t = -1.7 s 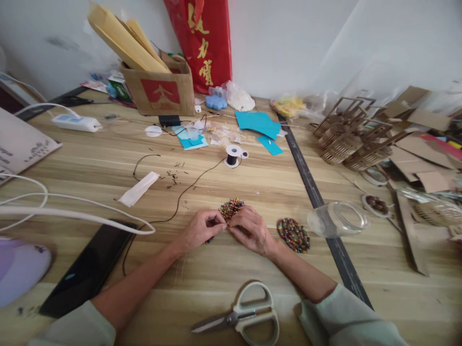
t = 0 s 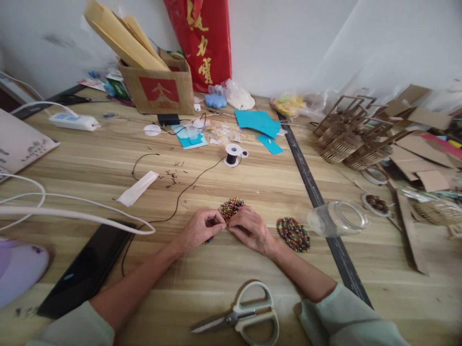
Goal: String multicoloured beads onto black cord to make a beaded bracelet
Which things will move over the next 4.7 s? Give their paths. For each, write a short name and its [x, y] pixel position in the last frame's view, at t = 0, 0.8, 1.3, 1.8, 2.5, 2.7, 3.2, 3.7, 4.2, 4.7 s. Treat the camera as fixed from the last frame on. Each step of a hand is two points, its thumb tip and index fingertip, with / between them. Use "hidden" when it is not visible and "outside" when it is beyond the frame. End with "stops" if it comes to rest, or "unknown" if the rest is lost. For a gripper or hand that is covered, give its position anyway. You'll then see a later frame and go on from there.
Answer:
left hand: [226, 227]/[222, 230] [226, 228]/[222, 230] [227, 229]/[222, 231] [227, 228]/[225, 230] [228, 231]/[227, 225] [227, 229]/[228, 223] [202, 203]/[209, 202] [225, 236]/[226, 233] [218, 237]/[218, 243] [205, 242]/[215, 229]
right hand: [230, 229]/[228, 229] [230, 229]/[227, 230] [230, 230]/[227, 229] [231, 229]/[228, 229] [229, 233]/[228, 231] [230, 234]/[229, 233] [235, 236]/[233, 237] stops

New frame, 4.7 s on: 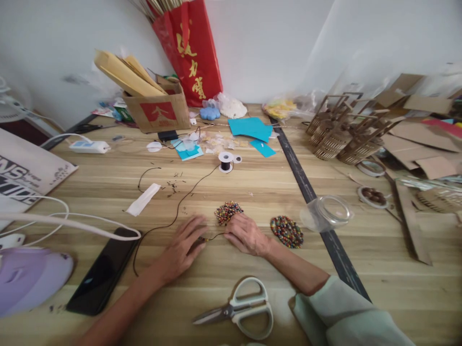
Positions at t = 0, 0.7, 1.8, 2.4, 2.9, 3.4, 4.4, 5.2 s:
black cord strung with multicoloured beads: [201, 240] [199, 237] [180, 240] [178, 241] [176, 242] [175, 237] [178, 231] [178, 231]
left hand: [203, 243]/[211, 231] [197, 249]/[200, 223] [219, 233]/[223, 230] [222, 228]/[221, 232] [217, 220]/[216, 224] [215, 219]/[216, 223] [217, 225]/[219, 229] [217, 225]/[219, 229]
right hand: [224, 235]/[226, 237] [223, 234]/[224, 234] [224, 234]/[223, 233] [226, 229]/[223, 230] [230, 222]/[225, 223] [225, 225]/[222, 225] stops

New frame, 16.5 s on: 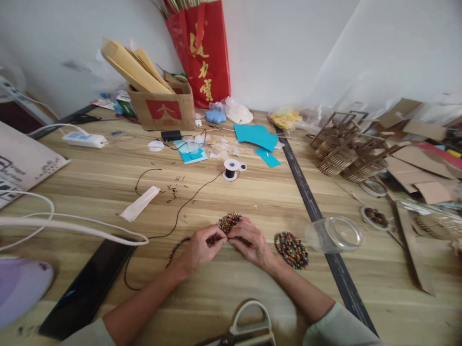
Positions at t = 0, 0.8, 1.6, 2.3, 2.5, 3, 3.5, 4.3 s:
left hand: [224, 240]/[225, 244] [223, 241]/[225, 245] [223, 238]/[228, 241] [223, 239]/[226, 241] [223, 239]/[226, 241] [224, 241]/[227, 243] [215, 240]/[224, 233] [220, 231]/[222, 235]

